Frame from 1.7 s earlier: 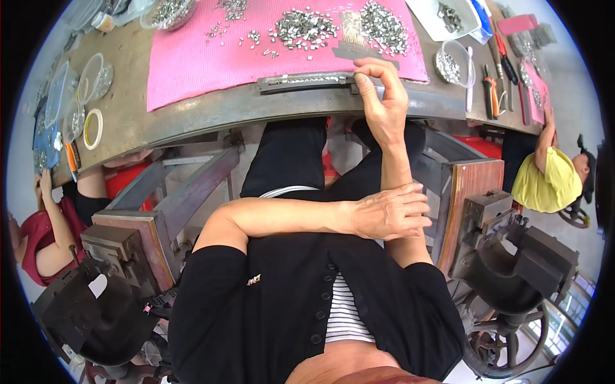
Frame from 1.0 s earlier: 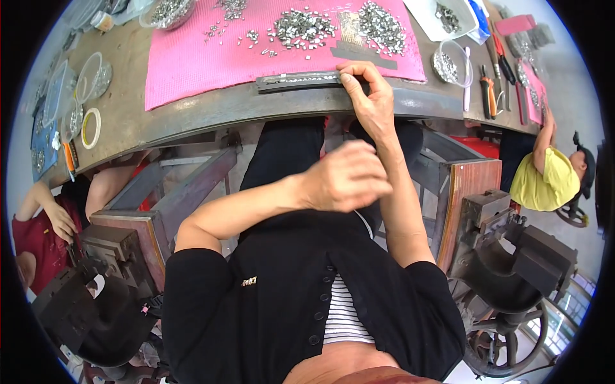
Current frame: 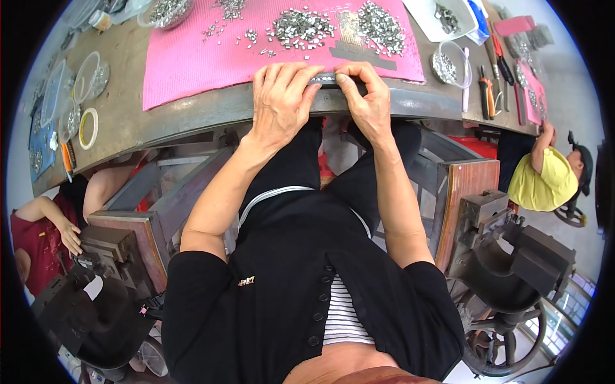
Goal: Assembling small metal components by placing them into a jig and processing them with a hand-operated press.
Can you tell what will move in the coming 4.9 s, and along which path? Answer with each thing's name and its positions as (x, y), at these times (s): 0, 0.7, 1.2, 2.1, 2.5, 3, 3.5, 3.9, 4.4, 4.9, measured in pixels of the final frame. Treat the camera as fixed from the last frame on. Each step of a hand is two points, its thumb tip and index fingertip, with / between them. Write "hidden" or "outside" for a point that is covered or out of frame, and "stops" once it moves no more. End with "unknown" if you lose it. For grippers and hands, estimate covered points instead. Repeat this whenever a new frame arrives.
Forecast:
dark hinged metal jig: (317, 81) (317, 81) (317, 81) (317, 81) (317, 81) (317, 81) (300, 81) (288, 81) stops
left hand: (316, 87)/(321, 66) (336, 40)/(337, 34) (344, 37)/(340, 33) (315, 76)/(311, 73) (316, 78)/(313, 73) (318, 84)/(320, 76) (285, 82)/(284, 70) (262, 55)/(262, 48) (258, 58)/(256, 53) (265, 57)/(264, 54)
right hand: (339, 76)/(341, 73) (337, 88)/(336, 78) (336, 85)/(338, 78) (345, 40)/(344, 35) (343, 64)/(347, 60) (335, 78)/(339, 74) (334, 79)/(335, 75) (294, 54)/(294, 49) (295, 60)/(300, 56) (306, 79)/(309, 75)

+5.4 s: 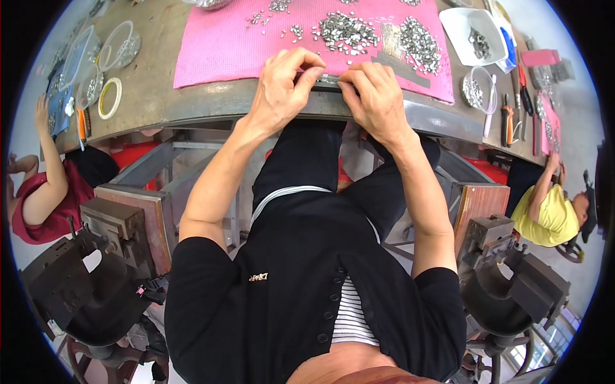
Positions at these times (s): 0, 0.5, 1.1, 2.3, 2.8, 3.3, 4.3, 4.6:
left hand: (319, 70)/(319, 65) (328, 81)/(327, 76) (325, 86)/(324, 75) (280, 46)/(277, 44) (296, 60)/(294, 57) (297, 65)/(295, 61) (341, 82)/(340, 77) (343, 86)/(343, 81)
right hand: (344, 86)/(346, 79) (355, 82)/(351, 73) (320, 51)/(319, 47) (346, 83)/(350, 80) (335, 46)/(332, 41) (275, 4)/outside (321, 15)/(324, 10) (357, 57)/(360, 52)

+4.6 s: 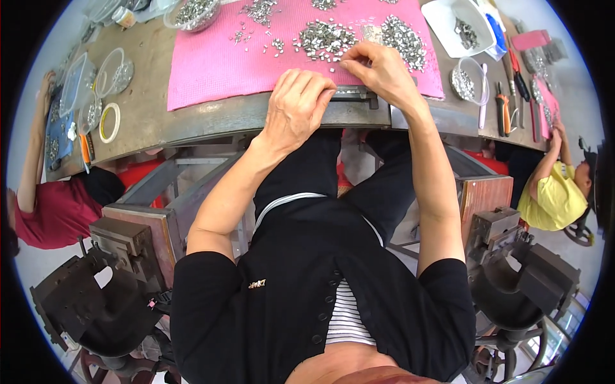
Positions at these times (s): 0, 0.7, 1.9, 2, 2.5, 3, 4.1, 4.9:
left hand: (330, 94)/(329, 89) (321, 77)/(321, 71) (330, 85)/(329, 81) (330, 88)/(328, 84) (315, 77)/(313, 72) (268, 32)/(264, 28) (337, 91)/(337, 85) (317, 95)/(317, 68)
right hand: (342, 63)/(344, 57) (349, 69)/(352, 64) (358, 71)/(361, 66) (356, 74)/(360, 70) (346, 93)/(350, 87) (344, 90)/(348, 86) (368, 81)/(366, 77) (363, 192)/(366, 178)

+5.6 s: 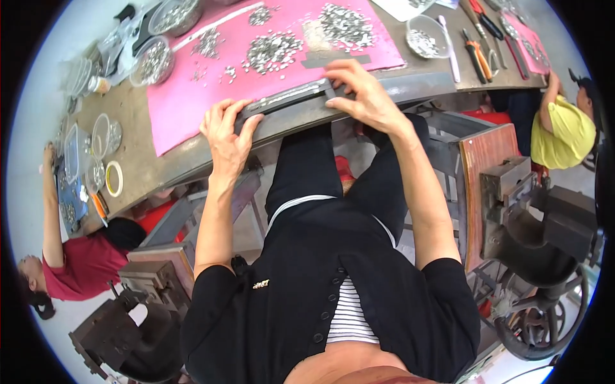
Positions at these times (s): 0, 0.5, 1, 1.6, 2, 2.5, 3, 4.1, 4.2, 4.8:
dark hinged metal jig: (286, 100) (483, 162) (510, 184) (515, 189) (515, 190) (514, 189) (513, 191) (514, 182) (514, 181) (508, 197)
left hand: (259, 118)/(246, 101) (461, 132)/(473, 118) (516, 168)/(523, 167) (492, 214)/(513, 176) (492, 213)/(516, 180) (496, 212)/(520, 182) (494, 212)/(517, 180) (520, 177)/(538, 167) (519, 178)/(537, 168) (502, 194)/(517, 185)
right hand: (328, 106)/(323, 77) (479, 200)/(495, 194) (484, 190)/(497, 208) (510, 319)/(506, 327) (543, 341)/(538, 344) (555, 343)/(548, 343) (552, 339)/(545, 345) unknown

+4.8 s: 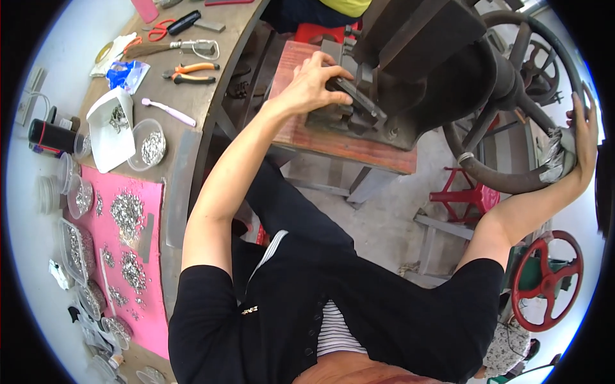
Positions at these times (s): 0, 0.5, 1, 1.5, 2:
dark hinged metal jig: (354, 94) (230, 151) (171, 269) (166, 265) (168, 270)
left hand: (345, 101)/(347, 73) (231, 162)/(215, 151) (176, 276)/(164, 276) (170, 281)/(157, 281) (183, 317)/(180, 310)

